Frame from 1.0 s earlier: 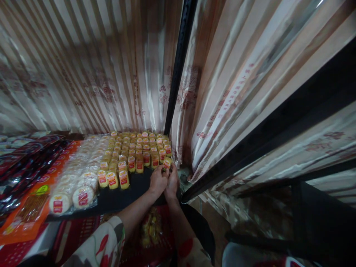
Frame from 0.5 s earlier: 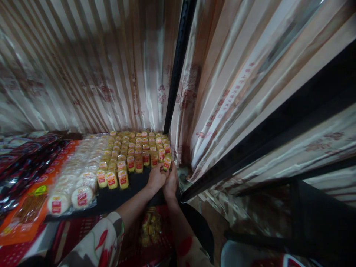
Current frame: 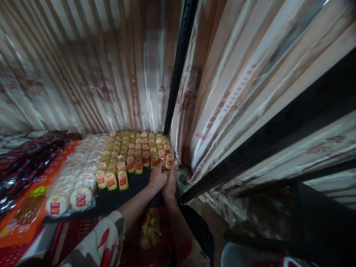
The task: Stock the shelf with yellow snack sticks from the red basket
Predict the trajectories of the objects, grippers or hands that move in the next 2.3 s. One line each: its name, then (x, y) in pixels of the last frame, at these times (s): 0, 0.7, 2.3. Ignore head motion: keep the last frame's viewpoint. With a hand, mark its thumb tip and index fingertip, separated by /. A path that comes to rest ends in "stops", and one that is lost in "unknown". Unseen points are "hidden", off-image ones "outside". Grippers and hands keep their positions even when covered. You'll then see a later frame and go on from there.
right hand: (167, 172)/(173, 161) (165, 173)/(168, 161) (166, 172)/(166, 164)

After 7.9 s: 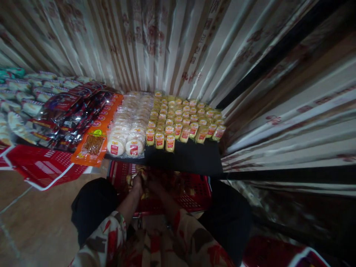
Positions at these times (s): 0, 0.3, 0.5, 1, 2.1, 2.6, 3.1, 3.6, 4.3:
yellow snack stick with red label: (143, 175) (145, 175) (145, 177) (154, 185) (177, 179) (196, 164) (209, 156) (214, 147) (215, 141)
right hand: (145, 179)/(142, 173) (150, 181)/(146, 174) (153, 183)/(150, 175) (164, 188)/(157, 178) (183, 185)/(181, 177) (198, 171)/(201, 160) (211, 163)/(213, 154) (214, 156)/(218, 147) (215, 151)/(218, 141)

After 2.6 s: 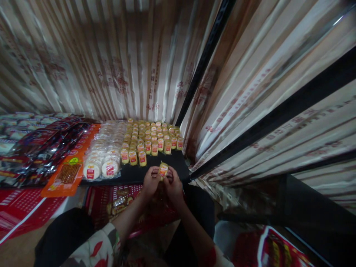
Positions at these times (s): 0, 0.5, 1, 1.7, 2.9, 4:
yellow snack stick with red label: (163, 171) (173, 162) (177, 155) (176, 150) (176, 147) (175, 147)
left hand: (162, 174)/(159, 170) (170, 167)/(171, 161) (175, 162)/(173, 154) (176, 158)/(173, 150) (174, 158)/(175, 151) (174, 158)/(175, 154)
right hand: (165, 176)/(167, 167) (175, 168)/(176, 161) (177, 161)/(180, 154) (178, 158)/(179, 150) (177, 159)/(177, 150) (176, 159)/(175, 153)

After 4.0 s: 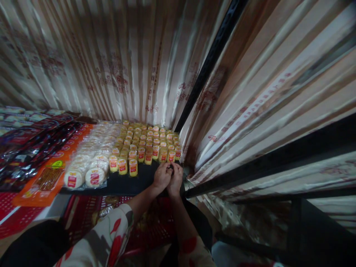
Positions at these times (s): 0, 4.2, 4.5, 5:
yellow snack stick with red label: hidden (118, 209) (123, 207) (138, 195)
left hand: (168, 170)/(171, 164) (113, 206)/(115, 202) (116, 211)/(120, 204) (129, 204)/(135, 199)
right hand: (172, 170)/(170, 162) (123, 212)/(126, 203) (127, 214)/(128, 205) (140, 208)/(140, 201)

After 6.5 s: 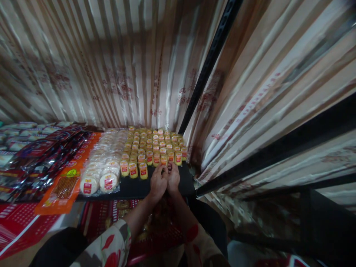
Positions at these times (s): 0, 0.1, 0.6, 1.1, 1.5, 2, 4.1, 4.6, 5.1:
yellow snack stick with red label: hidden hidden hidden hidden hidden hidden hidden (125, 213) (133, 216)
right hand: (167, 167)/(168, 163) (167, 166)/(168, 163) (167, 168)/(166, 166) (167, 167)/(166, 166) (167, 168)/(164, 166) (166, 174)/(163, 170) unknown

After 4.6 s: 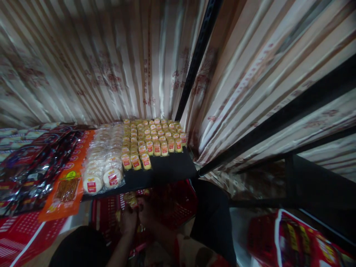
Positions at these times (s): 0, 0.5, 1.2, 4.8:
yellow snack stick with red label: (133, 204) (142, 205) (162, 182) (151, 154)
left hand: (134, 208)/(135, 209) (144, 209)/(143, 213) (163, 187)/(161, 185) unknown
right hand: (137, 204)/(133, 201) (151, 210)/(145, 203) (169, 187)/(167, 179) (165, 185)/(159, 178)

